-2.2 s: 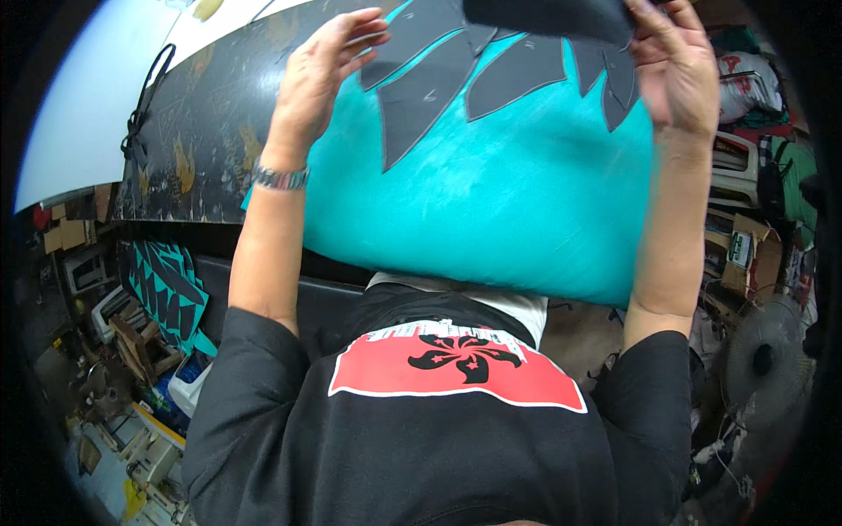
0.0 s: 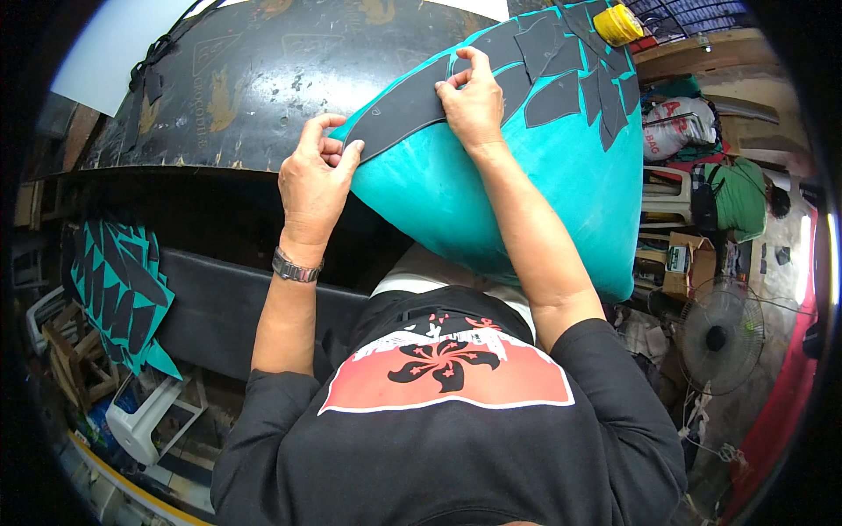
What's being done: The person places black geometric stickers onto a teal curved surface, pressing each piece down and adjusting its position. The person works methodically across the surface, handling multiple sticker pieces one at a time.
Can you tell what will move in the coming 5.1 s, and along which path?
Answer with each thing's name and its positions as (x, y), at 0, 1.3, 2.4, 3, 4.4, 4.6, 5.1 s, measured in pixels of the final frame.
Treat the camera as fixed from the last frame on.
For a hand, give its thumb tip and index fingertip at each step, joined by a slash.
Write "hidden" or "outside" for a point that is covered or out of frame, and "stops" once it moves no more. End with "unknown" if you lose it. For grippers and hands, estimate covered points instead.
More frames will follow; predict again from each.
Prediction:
long curved black sticker: (395, 116) (375, 71) stops
black fin-shaped sticker marked F2: hidden (531, 61) (383, 156) (403, 135) (492, 158) (455, 153) (465, 134)
left hand: (358, 143)/(342, 121) (433, 149)/(421, 92) (407, 145)/(411, 131) (359, 144)/(332, 100) (453, 197)/(442, 188) (411, 161)/(402, 129) (445, 151)/(426, 102)
right hand: (441, 84)/(459, 53) (522, 75)/(518, 52) (453, 132)/(434, 98) (453, 123)/(462, 80) (537, 145)/(553, 109) (515, 182)/(508, 117) (462, 154)/(483, 87)

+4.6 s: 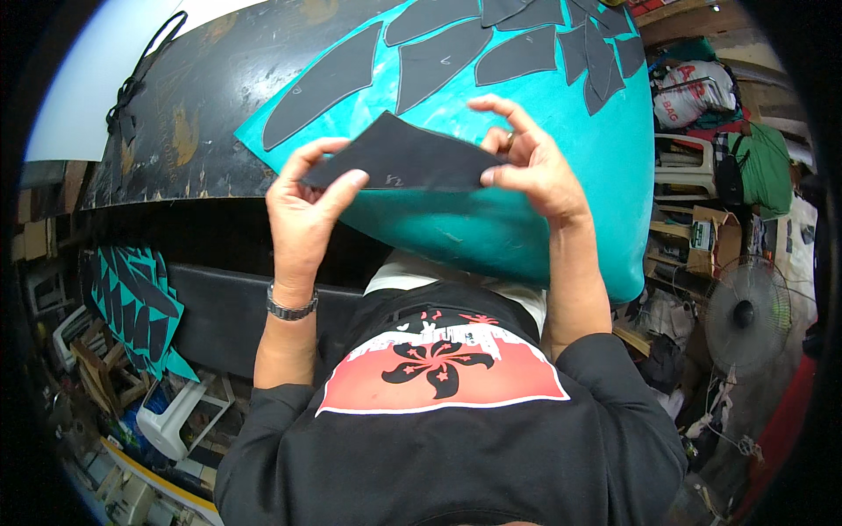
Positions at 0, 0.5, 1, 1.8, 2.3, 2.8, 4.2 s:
black fin-shaped sticker marked F2: (408, 158) (398, 154) (426, 142) (361, 142) (371, 132) (508, 115) (588, 92)
left hand: (360, 175)/(346, 142) (387, 162)/(368, 107) (389, 191)/(397, 171) (310, 143)/(288, 120) (306, 150)/(292, 122) (347, 141)/(343, 121) (523, 101)/(527, 95)
right hand: (484, 182)/(471, 105) (404, 164)/(422, 80) (438, 159)/(528, 65) (427, 123)/(464, 67) (423, 120)/(459, 55) (535, 107)/(575, 56) (574, 144)/(592, 85)

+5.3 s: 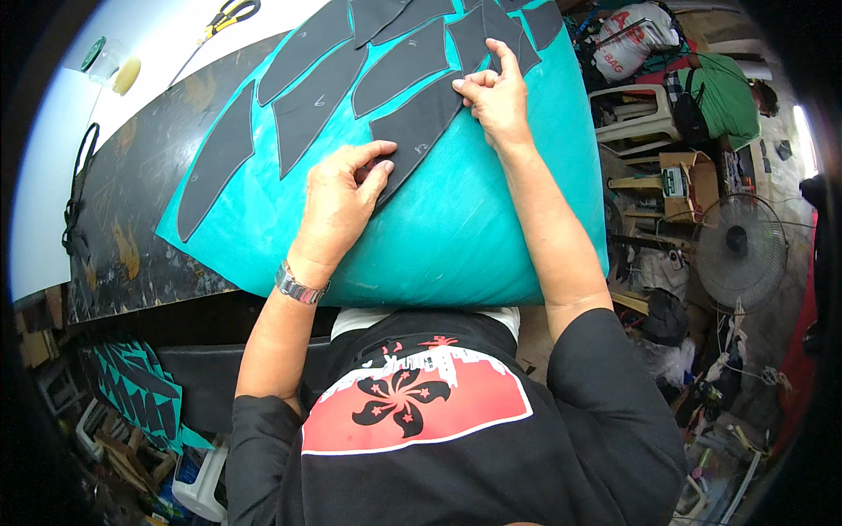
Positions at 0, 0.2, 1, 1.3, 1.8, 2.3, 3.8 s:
black pointed sticker: (378, 16) (378, 16) (378, 16) (378, 16) (378, 16) (377, 26) (442, 159)
left hand: (388, 166)/(389, 147) (385, 161)/(386, 141) (385, 163)/(383, 140) (373, 205)/(372, 173) (371, 213)/(366, 165) (346, 221)/(339, 173) (420, 210)/(422, 193)
right hand: (452, 84)/(485, 44) (451, 82)/(482, 43) (407, 136)/(430, 83) (403, 160)/(405, 109) (413, 18)/outside (382, 4)/outside (465, 104)/(471, 63)

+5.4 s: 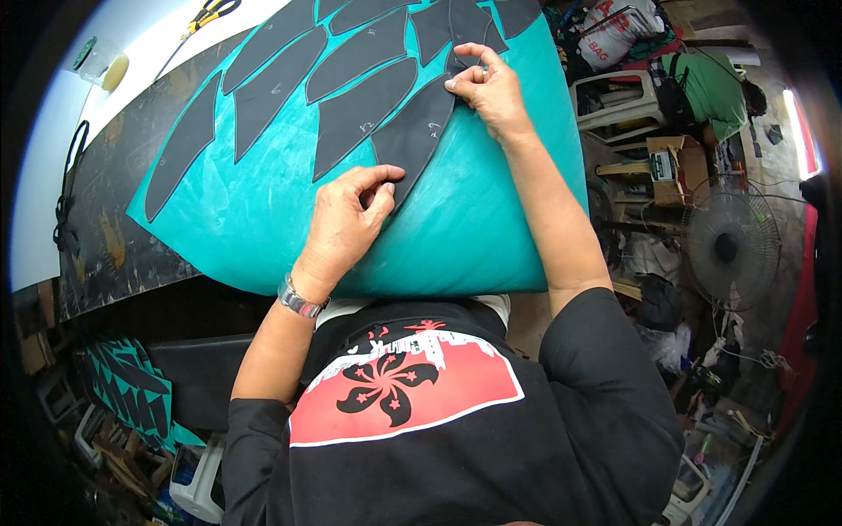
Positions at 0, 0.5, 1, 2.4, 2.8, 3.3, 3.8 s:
black pointed sticker: (414, 135) (410, 131) (412, 119) stops
black tapered sticker: (468, 24) (468, 24) (468, 24) (274, 179) (235, 199) (262, 166) (268, 165)
left hand: (388, 188)/(396, 175) (391, 185)/(398, 175) (366, 191)/(369, 179) (274, 188)/(265, 176) (223, 228)/(218, 228) (249, 215)/(249, 225) (259, 215)/(253, 231)
right hand: (445, 86)/(454, 53) (465, 61)/(485, 31) (393, 223)/(387, 139) (312, 187)/(281, 138) (301, 153)/(278, 108) (310, 99)/(294, 48) (314, 94)/(301, 40)

